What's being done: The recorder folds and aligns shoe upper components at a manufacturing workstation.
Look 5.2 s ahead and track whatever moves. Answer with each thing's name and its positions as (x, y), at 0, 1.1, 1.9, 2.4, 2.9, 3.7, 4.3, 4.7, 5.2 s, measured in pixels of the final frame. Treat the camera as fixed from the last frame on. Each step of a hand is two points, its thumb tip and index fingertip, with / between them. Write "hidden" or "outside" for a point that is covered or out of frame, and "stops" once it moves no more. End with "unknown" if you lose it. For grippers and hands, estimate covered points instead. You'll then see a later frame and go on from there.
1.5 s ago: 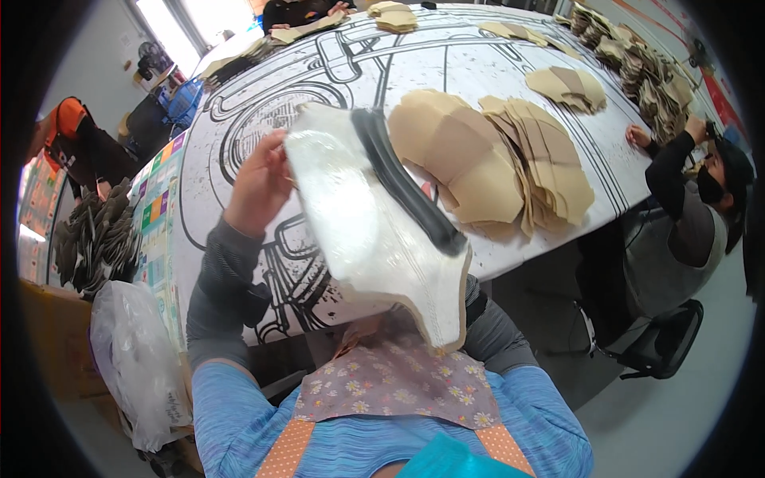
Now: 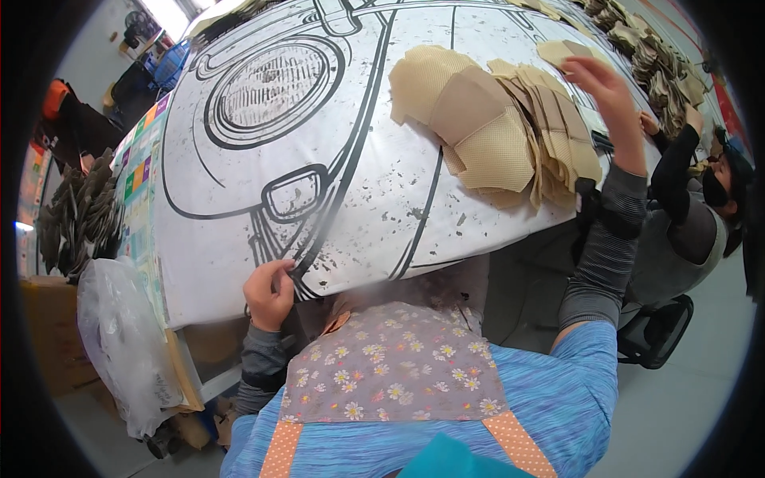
beige mesh lining with brown center panel: (466, 105) (376, 254) (342, 257) (343, 229) (351, 230) stops
left hand: (281, 271)/(286, 263) (279, 264)/(284, 253) (253, 255)/(253, 250) (247, 254)/(248, 248) (269, 253)/(257, 236) (259, 255)/(246, 237) (253, 256)/(241, 240) (254, 256)/(242, 240) (268, 255)/(256, 236)
right hand: (573, 70)/(564, 66) (402, 221)/(406, 212) (414, 248)/(407, 227) (414, 199)/(419, 195) (407, 210)/(420, 191) (410, 199)/(420, 188) stops

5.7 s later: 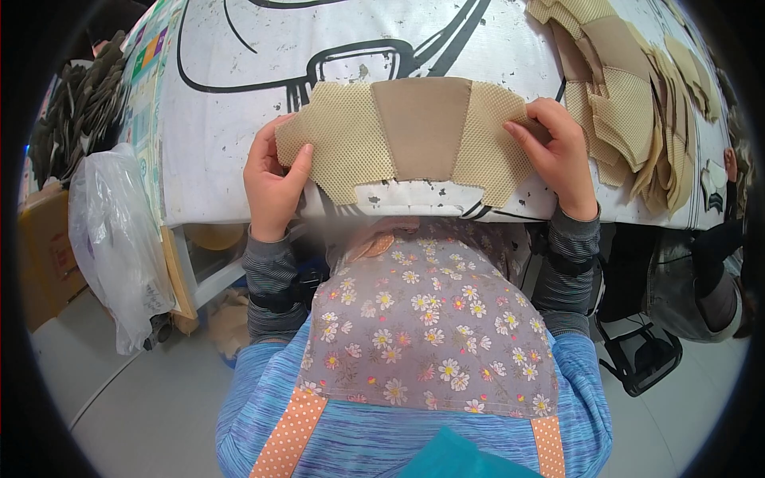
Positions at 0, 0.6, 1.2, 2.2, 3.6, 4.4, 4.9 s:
left hand: (307, 148)/(292, 116) (306, 152)/(294, 118) (311, 151)/(295, 114) (315, 156)/(302, 113) (305, 151)/(283, 106) (318, 150)/(299, 112) (321, 146)/(313, 116)
right hand: (510, 128)/(525, 119) (511, 128)/(522, 117) (509, 129)/(522, 118) (509, 129)/(521, 118) (508, 129)/(520, 117) (534, 149)/(534, 132) (484, 63)/(468, 41)

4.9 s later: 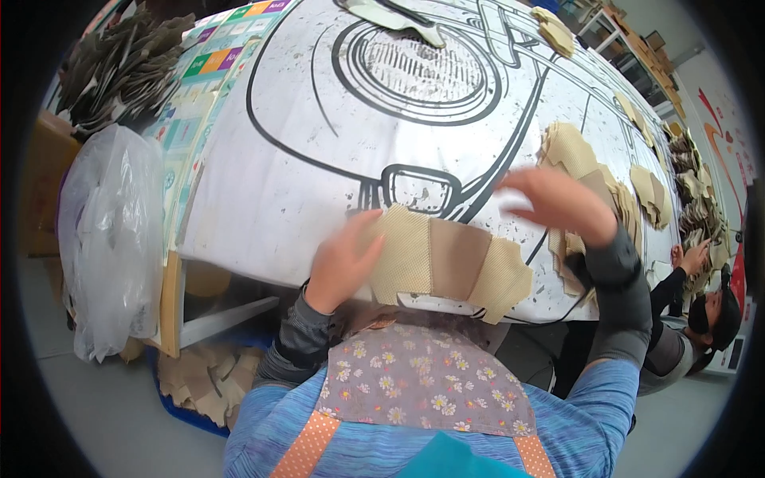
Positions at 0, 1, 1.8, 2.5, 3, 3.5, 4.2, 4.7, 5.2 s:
beige mesh lining with brown center panel: (455, 259) (453, 260) (354, 395) (350, 377) (433, 373) (453, 289) (448, 275) (465, 310) hidden
white shoe upper with black padded collar: (390, 16) (409, 20) (482, 201) (408, 247) (409, 222) stops
left hand: (376, 241)/(375, 214) (376, 233)/(371, 215) (282, 444)/(301, 448) (305, 386)/(344, 383) (423, 426)/(367, 414) (376, 294)/(403, 268) (352, 268)/(384, 238) (377, 281)/(374, 241) (448, 349)/(463, 320)
right hand: (510, 210)/(501, 191) (462, 60)/(460, 59) (435, 279)/(426, 257) (483, 228)/(490, 211) (468, 359)/(473, 344) (479, 262)/(484, 240) (460, 241)/(461, 233) (524, 312)/(529, 296) (542, 338)/(533, 327)

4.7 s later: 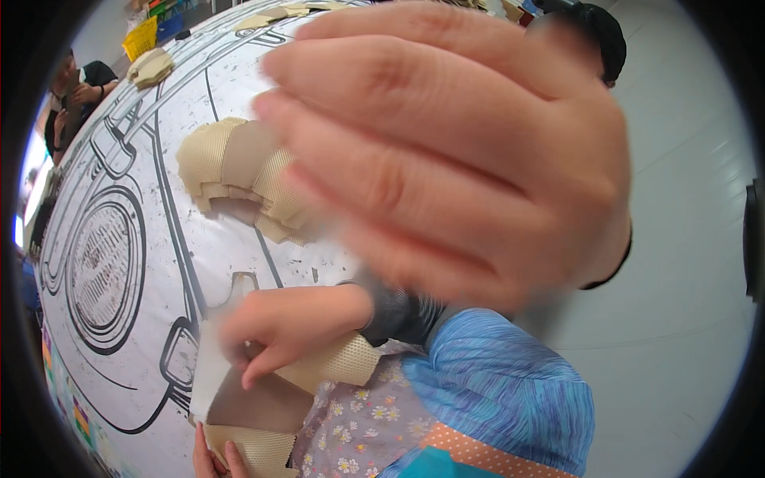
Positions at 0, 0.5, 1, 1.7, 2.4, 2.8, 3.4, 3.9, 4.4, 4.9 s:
beige mesh lining with brown center panel: (263, 402) hidden hidden (314, 400) (308, 400) (295, 390) (294, 387) (297, 388) (304, 384) (288, 384)
left hand: (227, 444)/(198, 428) (277, 451)/(255, 429) (276, 447)/(253, 430) (265, 445)/(253, 434) (262, 444)/(246, 431) (266, 448)/(254, 435) (269, 445)/(259, 431) (270, 444)/(261, 430) stops
right hand: (251, 393)/(247, 367) (296, 377)/(295, 361) (307, 375)/(304, 366) (315, 382)/(305, 363) (311, 379)/(301, 367) (447, 107)/(451, 104) (547, 70)/(549, 68) (552, 62)/(557, 52) (609, 195)/(595, 192) (496, 170)/(501, 171)

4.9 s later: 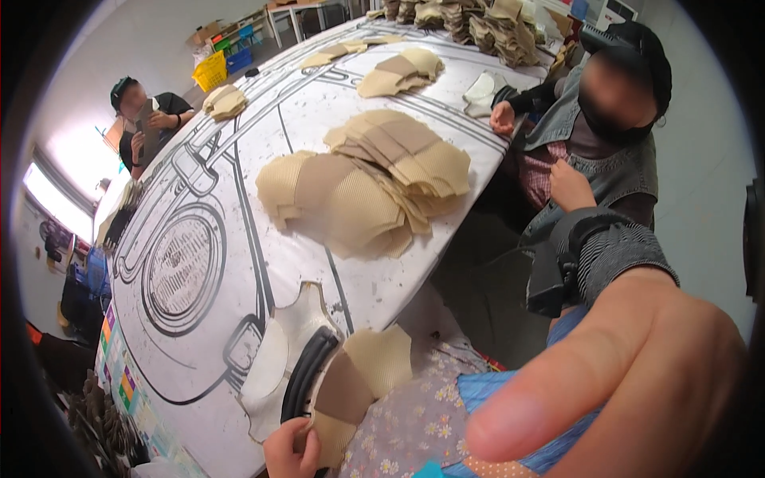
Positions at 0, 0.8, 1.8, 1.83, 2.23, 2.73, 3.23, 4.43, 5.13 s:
beige mesh lining with brown center panel: (344, 388) (344, 386) (347, 385) (346, 385) (345, 381) (342, 381) (352, 380) (342, 404) (334, 391)
left hand: (314, 433)/(312, 421) (310, 424)/(299, 414) (312, 426)/(309, 413) (312, 426)/(309, 413) (313, 422)/(309, 409) (312, 421)/(300, 410) (323, 421)/(310, 409) (336, 426)/(334, 404) (296, 415)/(288, 401)
right hand: (556, 195)/(561, 196) (446, 359)/(415, 350) (596, 47)/(579, 30) (595, 47)/(578, 30) (598, 45)/(584, 31) (488, 132)/(471, 110) (358, 329)/(348, 331) (364, 403)/(329, 378) (358, 368)/(344, 362)

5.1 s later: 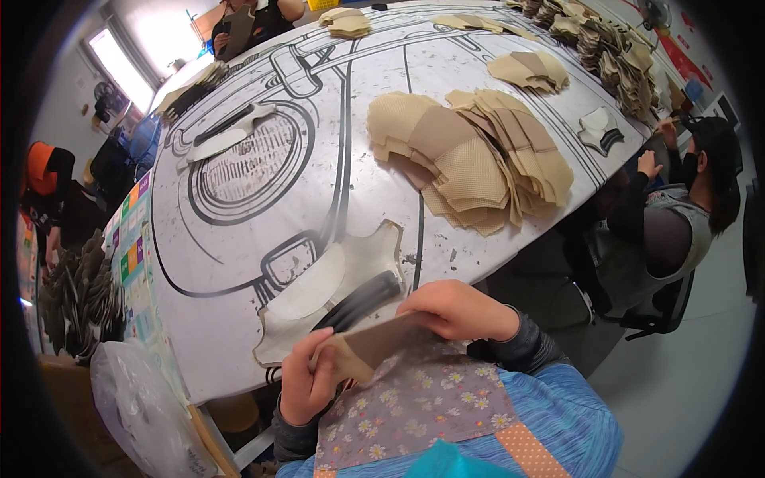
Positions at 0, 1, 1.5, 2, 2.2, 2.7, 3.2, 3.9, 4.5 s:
beige mesh lining with brown center panel: (382, 341) (332, 308) (319, 306) (318, 302) (319, 302) (321, 303) (321, 299) (327, 298) (327, 296)
left hand: (329, 353)/(330, 335) (289, 331)/(300, 308) (281, 322)/(287, 308) (282, 317)/(288, 303) (283, 316)/(288, 304) (282, 315)/(288, 302) (290, 312)/(301, 284) stops
right hand: (414, 326)/(403, 315) (340, 274)/(330, 274) (334, 273)/(325, 275) (328, 269)/(322, 271) (328, 269)/(323, 271) (333, 273)/(333, 273) (344, 271)/(337, 269) (346, 263)/(334, 257) (360, 256)/(342, 249)

